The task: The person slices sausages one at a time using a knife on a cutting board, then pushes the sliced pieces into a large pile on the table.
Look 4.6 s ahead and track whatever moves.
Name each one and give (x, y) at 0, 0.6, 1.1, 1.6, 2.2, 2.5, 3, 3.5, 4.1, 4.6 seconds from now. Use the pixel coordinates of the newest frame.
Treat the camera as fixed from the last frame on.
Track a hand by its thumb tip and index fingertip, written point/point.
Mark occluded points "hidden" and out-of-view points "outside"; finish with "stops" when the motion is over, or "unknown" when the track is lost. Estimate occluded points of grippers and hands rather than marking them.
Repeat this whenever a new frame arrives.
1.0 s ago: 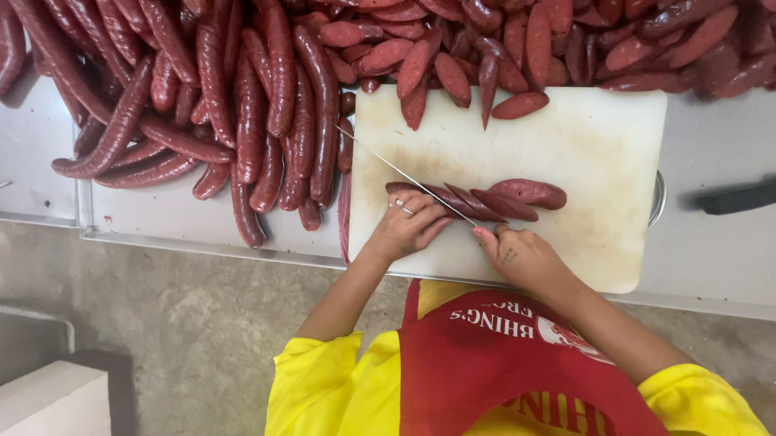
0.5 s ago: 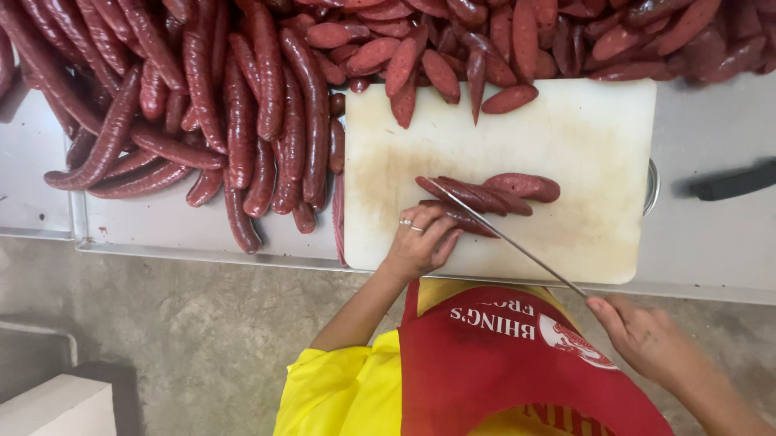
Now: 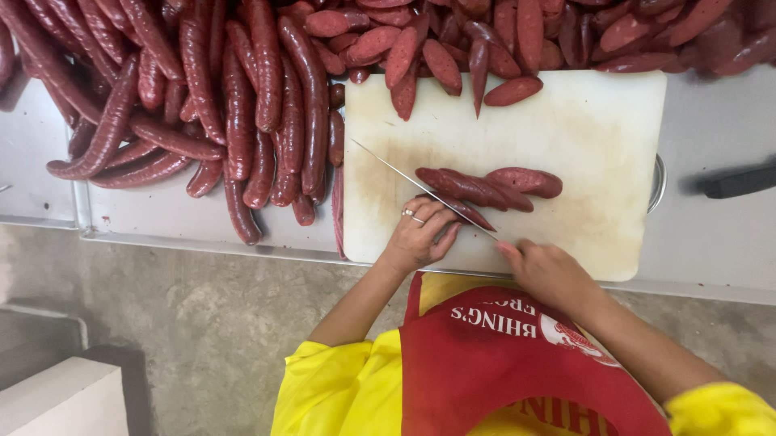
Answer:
large kitchen knife with wooden handle: (451, 210) (594, 260) (498, 247) outside (686, 139) (733, 125) (577, 238) (608, 280) (565, 249) (473, 204)
diagonally sliced red sausage: (481, 196) (458, 194) (439, 198) hidden hidden hidden hidden hidden hidden hidden
long red sausage: hidden hidden hidden hidden outside (469, 121) (476, 219) (471, 214) (461, 216) (458, 216)
left hand: (454, 225)/(454, 215) (438, 226)/(405, 208) (453, 191)/(397, 175) outside outside (436, 168)/(430, 140) (486, 229)/(492, 211) (538, 241)/(528, 238) (518, 242)/(513, 235) (514, 243)/(509, 237)
right hand: (505, 257)/(519, 254) (628, 286)/(631, 334) (527, 254)/(536, 298) outside (681, 223)/(626, 249) (714, 233)/(649, 251) (646, 287)/(634, 305) (685, 333)/(698, 335) (633, 295)/(633, 297) (536, 252)/(551, 259)

